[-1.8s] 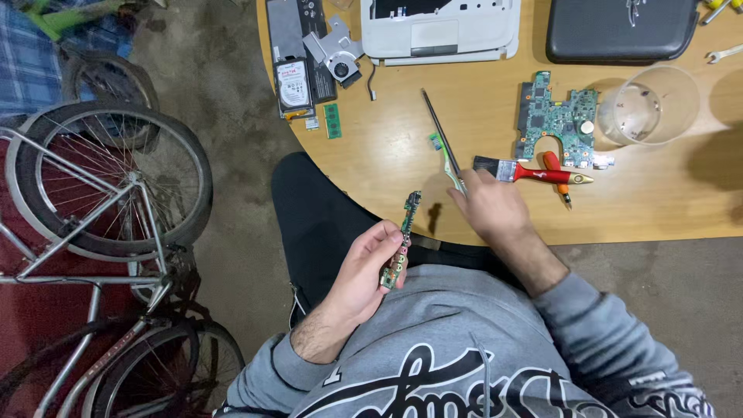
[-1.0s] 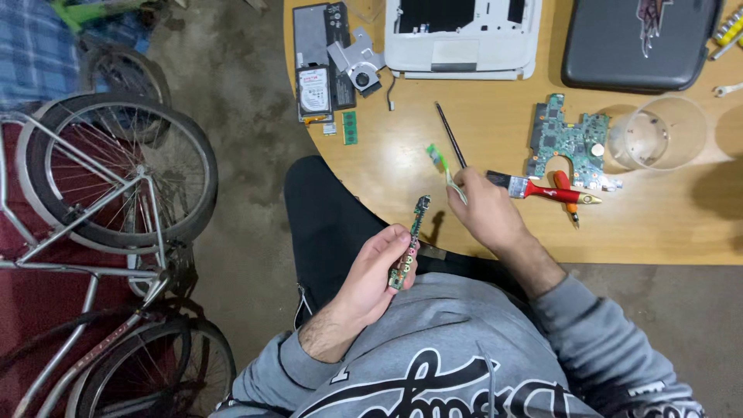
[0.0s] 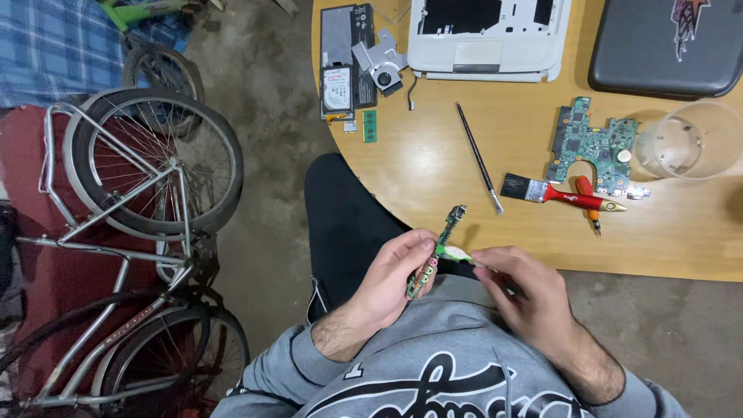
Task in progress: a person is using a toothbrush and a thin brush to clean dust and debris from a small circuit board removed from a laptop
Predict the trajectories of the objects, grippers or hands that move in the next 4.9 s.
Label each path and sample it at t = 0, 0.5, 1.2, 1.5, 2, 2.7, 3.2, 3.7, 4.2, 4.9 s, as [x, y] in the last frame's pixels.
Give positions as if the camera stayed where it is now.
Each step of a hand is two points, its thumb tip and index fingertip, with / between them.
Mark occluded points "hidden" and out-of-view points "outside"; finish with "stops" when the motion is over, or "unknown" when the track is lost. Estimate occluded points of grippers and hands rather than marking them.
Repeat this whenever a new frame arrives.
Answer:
small narrow circuit board: [437, 252] [439, 253] [443, 255] [445, 256] [443, 252] [446, 255] [447, 254] [451, 257] [452, 257] [445, 253]
left hand: [432, 243]/[441, 249] [435, 242]/[454, 244] [436, 249]/[446, 231] [438, 250]/[448, 233] [434, 246]/[445, 228] [441, 252]/[450, 230] [440, 253]/[449, 229] [447, 255]/[457, 233] [448, 257]/[458, 232] [441, 250]/[451, 226]
right hand: [479, 273]/[474, 260] [481, 276]/[475, 264] [477, 268]/[461, 255] [477, 265]/[462, 256] [474, 269]/[458, 253] [482, 264]/[463, 261] [475, 266]/[456, 262] [482, 267]/[469, 259] [475, 265]/[464, 263] [491, 267]/[485, 257]

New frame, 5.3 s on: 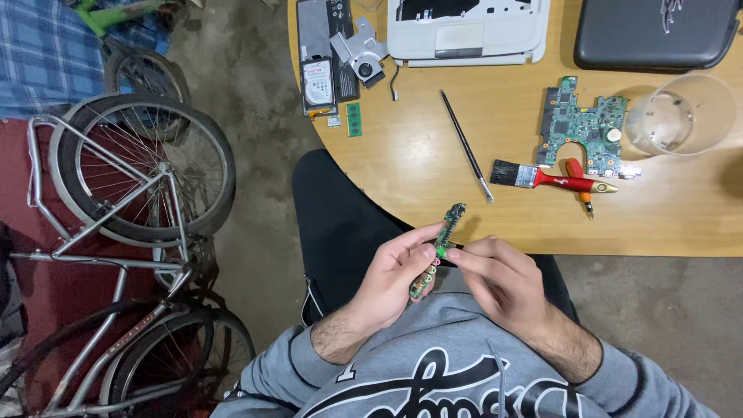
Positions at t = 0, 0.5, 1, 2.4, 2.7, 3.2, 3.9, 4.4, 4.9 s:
small narrow circuit board: [438, 250] [433, 252] [432, 251] [433, 250] [433, 252] [438, 255] [430, 246] [425, 248] [420, 244]
green and white toothbrush: [454, 255] [449, 257] [462, 257] [456, 265] [464, 260] [458, 257] [458, 263] [552, 214] [551, 208]
left hand: [433, 251]/[443, 226] [429, 252]/[441, 226] [424, 253]/[445, 226] [430, 253]/[439, 224] [428, 254]/[444, 224] [434, 259]/[448, 229] [429, 252]/[434, 220] [423, 247]/[434, 225] [418, 244]/[431, 225]
right hand: [461, 258]/[447, 253] [455, 261]/[443, 256] [465, 262]/[455, 254] [453, 267]/[447, 263] [466, 266]/[460, 259] [460, 260]/[455, 261] [458, 262]/[452, 259] [522, 197]/[516, 192] [484, 190]/[484, 187]

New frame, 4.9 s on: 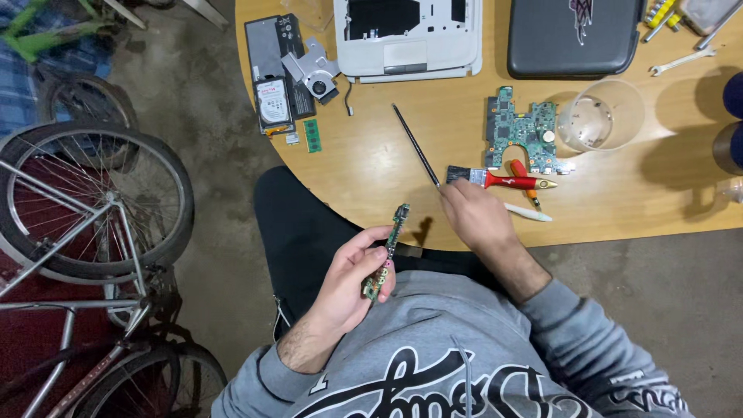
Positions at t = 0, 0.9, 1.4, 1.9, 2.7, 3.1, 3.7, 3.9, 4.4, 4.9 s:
small narrow circuit board: [387, 252] [382, 254] [388, 261] [391, 261] [367, 260] [384, 266] [393, 263] [394, 261] [386, 257] [395, 262]
thin black-handled brush: [420, 152] [484, 249] [518, 299] [522, 321] [494, 242] [488, 301] [503, 314] [506, 320] [524, 278] [530, 302]
left hand: [384, 252]/[396, 233] [377, 246]/[390, 242] [382, 255]/[390, 263] [389, 257]/[393, 258] [361, 257]/[383, 251] [377, 260]/[392, 263] [390, 264]/[392, 261] [393, 264]/[394, 260] [383, 253]/[392, 250] [392, 265]/[401, 254]
right hand: [443, 195]/[443, 192] [442, 267]/[471, 252] [432, 279]/[461, 272] [425, 289]/[452, 286] [446, 265]/[466, 258] [428, 286]/[455, 280] [424, 286]/[447, 288] [421, 284]/[444, 298] [428, 283]/[455, 281] [424, 284]/[448, 288]

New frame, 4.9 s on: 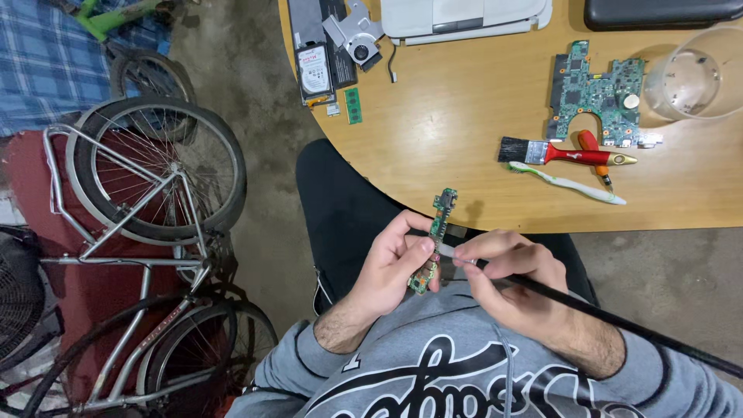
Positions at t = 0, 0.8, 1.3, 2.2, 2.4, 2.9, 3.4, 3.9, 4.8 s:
small narrow circuit board: [433, 240] [428, 239] [429, 243] [427, 234] [418, 225] [407, 215] [405, 179] [433, 177] [447, 213]
green and white toothbrush: [567, 183] [567, 183] [567, 183] [567, 183] [567, 183] [567, 183] [567, 183] [567, 183] [514, 222]
thin black-handled brush: [592, 310] [575, 261] [572, 302] [580, 255] [560, 209] [454, 155] [456, 142] [482, 135] [482, 135]
left hand: [430, 244]/[441, 232] [424, 244]/[433, 233] [422, 242]/[442, 236] [424, 239]/[431, 227] [416, 228]/[425, 214] [408, 232]/[409, 208] [407, 192]/[408, 177] [435, 190]/[440, 174] [445, 211]/[456, 208]
right hand: [463, 267]/[490, 273] [465, 264]/[487, 262] [460, 267]/[486, 271] [460, 260]/[482, 252] [491, 220]/[506, 208] [471, 187]/[475, 169] [482, 179]/[490, 169] [509, 178]/[522, 175] [498, 234]/[495, 206]

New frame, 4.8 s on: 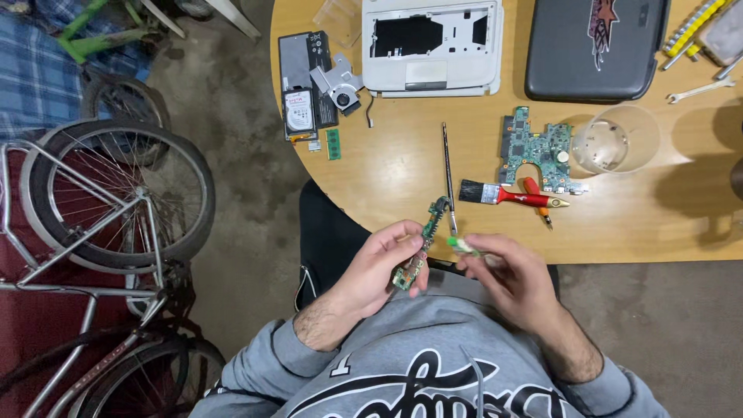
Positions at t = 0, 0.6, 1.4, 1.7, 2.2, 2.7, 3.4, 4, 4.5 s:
small narrow circuit board: [421, 243] [422, 269] [406, 257] [419, 265] [419, 263] [420, 265] [415, 260] [421, 264] [411, 250]
green and white toothbrush: [478, 252] [441, 276] [434, 283] [437, 270] [436, 269] [439, 273] [432, 278] [435, 270] [425, 278]
left hand: [420, 240]/[429, 238] [420, 267]/[426, 268] [402, 252]/[411, 256] [416, 266]/[425, 262] [418, 267]/[423, 261] [417, 266]/[425, 263] [414, 261]/[416, 259] [415, 266]/[423, 263] [408, 252]/[413, 248]
right hand: [465, 262]/[462, 237] [439, 283]/[432, 277] [436, 288]/[429, 278] [438, 278]/[434, 268] [439, 274]/[433, 263] [442, 279]/[436, 268] [438, 281]/[426, 271] [438, 275]/[427, 265] [427, 284]/[414, 278]

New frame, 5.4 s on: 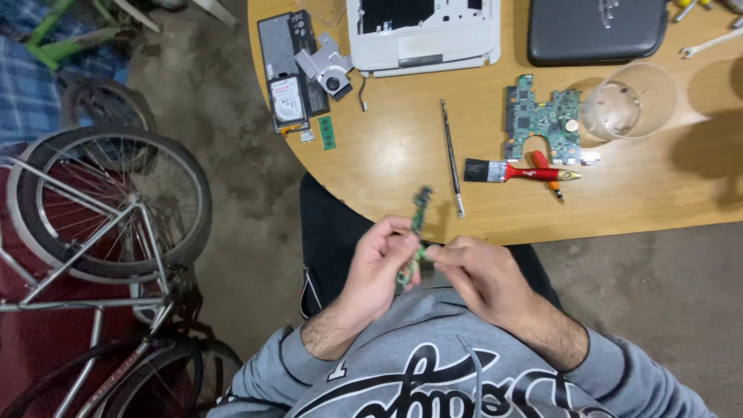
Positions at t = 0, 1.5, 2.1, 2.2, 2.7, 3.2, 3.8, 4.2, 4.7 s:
small narrow circuit board: [414, 236] [426, 235] [408, 243] [406, 246] [363, 258] [378, 264] [419, 267] [419, 268] [426, 267]
green and white toothbrush: [434, 255] [512, 199] stops
thin black-handled brush: [452, 158] [450, 152] [444, 159] [440, 164] [486, 210] [492, 297] [579, 340] [589, 309] [584, 343]
left hand: [412, 239]/[414, 230] [422, 234]/[436, 223] [403, 244]/[419, 232] [400, 247]/[416, 237] [356, 255]/[374, 252] [372, 261]/[385, 260] [418, 267]/[421, 264] [417, 264]/[429, 262] [421, 262]/[426, 268]
right hand: [444, 260]/[427, 250] [452, 197]/[459, 181] [455, 195]/[460, 174] [457, 193]/[461, 174] [426, 251]/[433, 242] [392, 278]/[416, 277] [442, 285]/[465, 290] [469, 293]/[499, 288] [472, 299]/[509, 295]

